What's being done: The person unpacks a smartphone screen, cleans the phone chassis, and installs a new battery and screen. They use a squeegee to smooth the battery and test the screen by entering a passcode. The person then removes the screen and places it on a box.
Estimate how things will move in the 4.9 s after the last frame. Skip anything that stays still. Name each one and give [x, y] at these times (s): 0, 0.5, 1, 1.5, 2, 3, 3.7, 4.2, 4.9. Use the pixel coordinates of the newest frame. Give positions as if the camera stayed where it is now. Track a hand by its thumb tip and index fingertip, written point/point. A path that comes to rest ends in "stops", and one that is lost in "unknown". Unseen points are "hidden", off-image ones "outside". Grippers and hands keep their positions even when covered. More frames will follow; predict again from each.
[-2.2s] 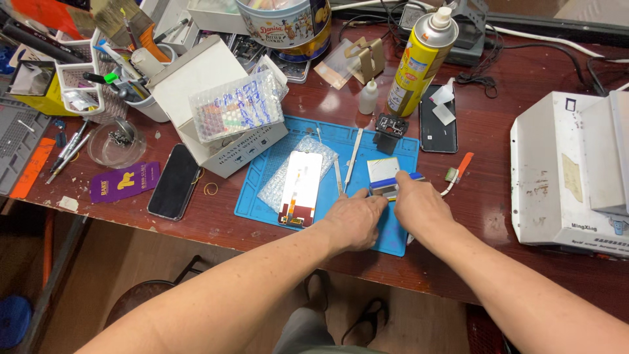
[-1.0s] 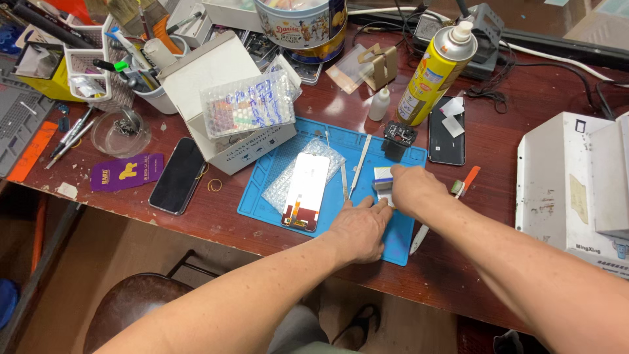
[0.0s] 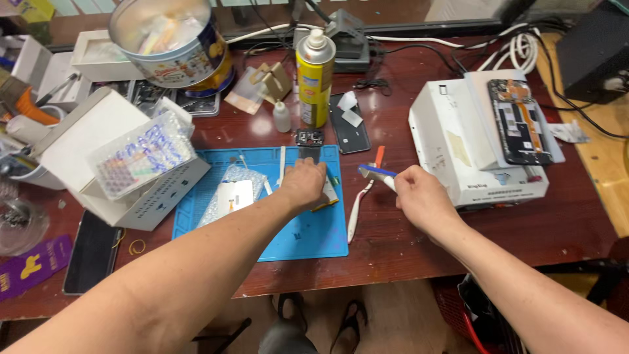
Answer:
blue roller with white handle: [381, 176] [377, 199] [330, 196] [317, 195] [307, 191] [301, 179] [326, 203] [325, 193] [400, 198]
white phone battery with yellow edges: [323, 192] [308, 189] [314, 191] [314, 191] [314, 191] [314, 191] [314, 191] [314, 191] [321, 189]
metal tweezers: [282, 165] [282, 165] [282, 165] [271, 168] [273, 174] stops
left hand: [327, 197]/[320, 170] [297, 198]/[300, 198] [294, 203]/[283, 195] [285, 203]/[279, 195] [294, 218]/[295, 215] [309, 249]/[307, 219] [295, 235]/[296, 226] [303, 231]/[308, 228] [332, 205]/[287, 175]
right hand: [398, 179]/[396, 186] [387, 208]/[386, 205] [343, 196]/[345, 188] [327, 197]/[325, 195] [320, 186]/[315, 180] [313, 172]/[311, 172] [334, 208]/[331, 200] [332, 197]/[326, 187] [402, 212]/[409, 198]

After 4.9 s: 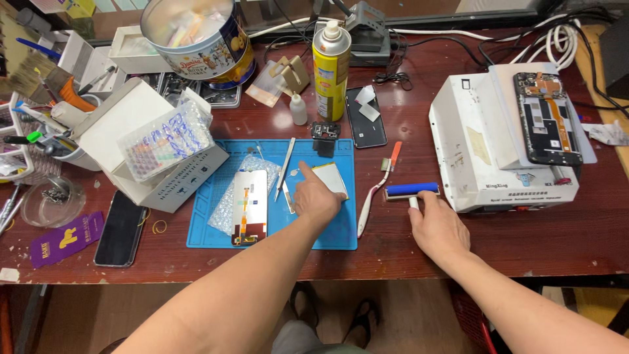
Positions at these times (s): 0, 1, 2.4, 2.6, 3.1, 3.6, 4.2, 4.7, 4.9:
blue roller with white handle: [412, 195] [438, 192] stops
white phone battery with yellow edges: [331, 182] [473, 87] [579, 123] [573, 124] [576, 120] [577, 119] [588, 121] stops
left hand: [341, 198]/[298, 166] [463, 108]/[470, 102] [560, 126]/[544, 125] [555, 125]/[539, 129] [549, 124]/[540, 130] [549, 123]/[536, 130] [554, 135]/[519, 123] [412, 148]/[406, 154] [308, 174]/[296, 165]
right hand: [413, 210]/[422, 196] [493, 109]/[472, 114] [589, 105]/[570, 111] [592, 99]/[580, 96] [578, 105]/[565, 101] [574, 105]/[557, 105] [570, 108]/[560, 102] [534, 94]/[521, 93] [504, 103]/[487, 91]

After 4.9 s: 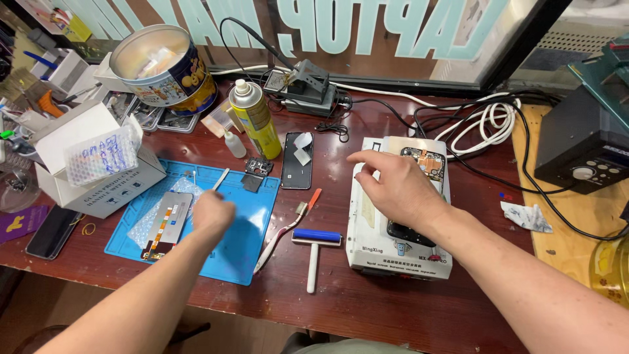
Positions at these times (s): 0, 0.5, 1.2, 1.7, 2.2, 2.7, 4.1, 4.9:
smartphone screen with orange flex cable: [168, 225] [173, 219] [312, 163] [381, 155] [396, 166] [398, 156] [387, 150] [392, 143]
left hand: [226, 205]/[220, 195] [182, 232]/[156, 232] [309, 166]/[321, 154] [378, 156]/[386, 152] [394, 160]/[403, 155] [395, 148]/[402, 146] [389, 146]/[396, 142] [386, 138]/[367, 128]
right hand: [359, 174]/[350, 160] [338, 177]/[330, 165] [321, 162]/[322, 145] [393, 150]/[403, 151] [408, 142]/[411, 129] [409, 134]/[418, 134] [457, 196]/[473, 164] [393, 156]/[396, 165]

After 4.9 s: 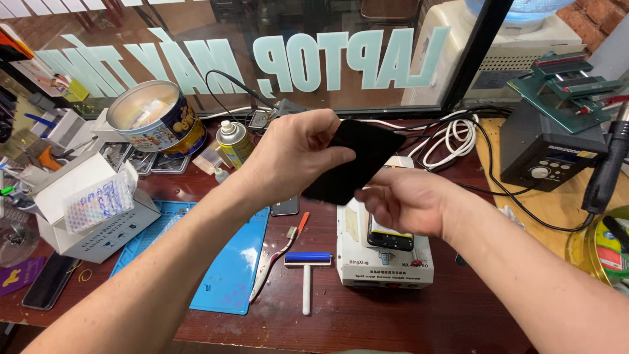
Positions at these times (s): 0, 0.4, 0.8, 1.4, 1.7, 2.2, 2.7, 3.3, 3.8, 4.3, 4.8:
smartphone screen with orange flex cable: [352, 161] [333, 165] [341, 215] [359, 259] [376, 262] [375, 272] stops
left hand: [346, 157]/[330, 151] [309, 142]/[325, 128] [334, 184]/[357, 151] [369, 233]/[386, 219] [381, 235]/[391, 221] [384, 246]/[392, 232] stops
right hand: [359, 174]/[362, 181] [368, 157]/[348, 163] [387, 155]/[376, 151] [389, 196]/[388, 200] [409, 184]/[408, 177] [402, 192]/[393, 187] [401, 193]/[392, 186] [400, 194]/[390, 186] [398, 199]/[389, 188] [417, 191]/[412, 184] [411, 201]/[402, 192]

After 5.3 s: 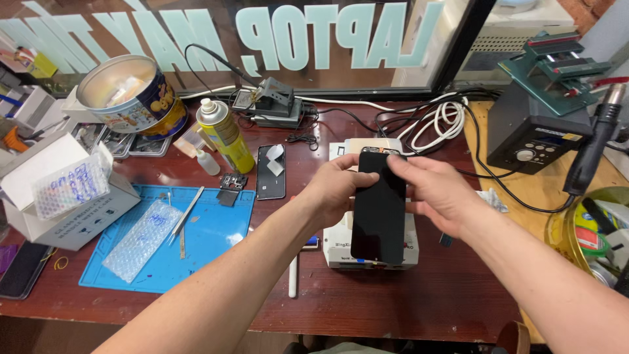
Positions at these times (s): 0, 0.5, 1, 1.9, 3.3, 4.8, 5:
smartphone screen with orange flex cable: [379, 207] [393, 181] [388, 182] stops
left hand: [376, 174]/[377, 164] [352, 171]/[354, 166] [354, 175]/[346, 172] [355, 182]/[349, 171] stops
right hand: [399, 158]/[389, 170] [398, 146]/[385, 153] [383, 147]/[373, 152] [389, 151]/[380, 154] [388, 152]/[379, 155] [380, 152]/[373, 156] [381, 153]/[374, 157]

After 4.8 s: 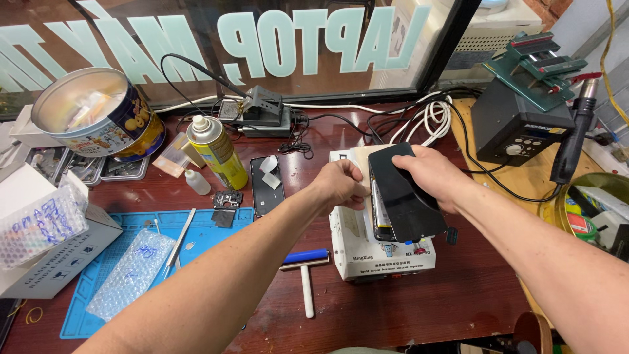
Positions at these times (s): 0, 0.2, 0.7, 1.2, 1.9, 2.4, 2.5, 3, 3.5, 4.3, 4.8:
smartphone screen with orange flex cable: [406, 192] [406, 192] [405, 192] [404, 192] [402, 191] [402, 191] [402, 190] [404, 176] [406, 186] [392, 200] [393, 200]
left hand: [369, 192]/[359, 180] [368, 192]/[359, 181] [368, 193]/[359, 180] [368, 191]/[359, 180] [367, 191]/[358, 179] [367, 191]/[357, 180] [367, 191]/[358, 180] [392, 175]/[392, 175] [377, 176]/[377, 175] [362, 211]/[373, 209] [380, 208]/[377, 199]
right hand: [395, 159]/[386, 162] [396, 159]/[387, 163] [396, 160]/[386, 162] [395, 160]/[386, 163] [394, 159]/[385, 161] [394, 158]/[385, 162] [395, 156]/[387, 160] [406, 140]/[401, 144] [382, 171]/[411, 144] [367, 188]/[403, 140] [363, 181]/[398, 155]

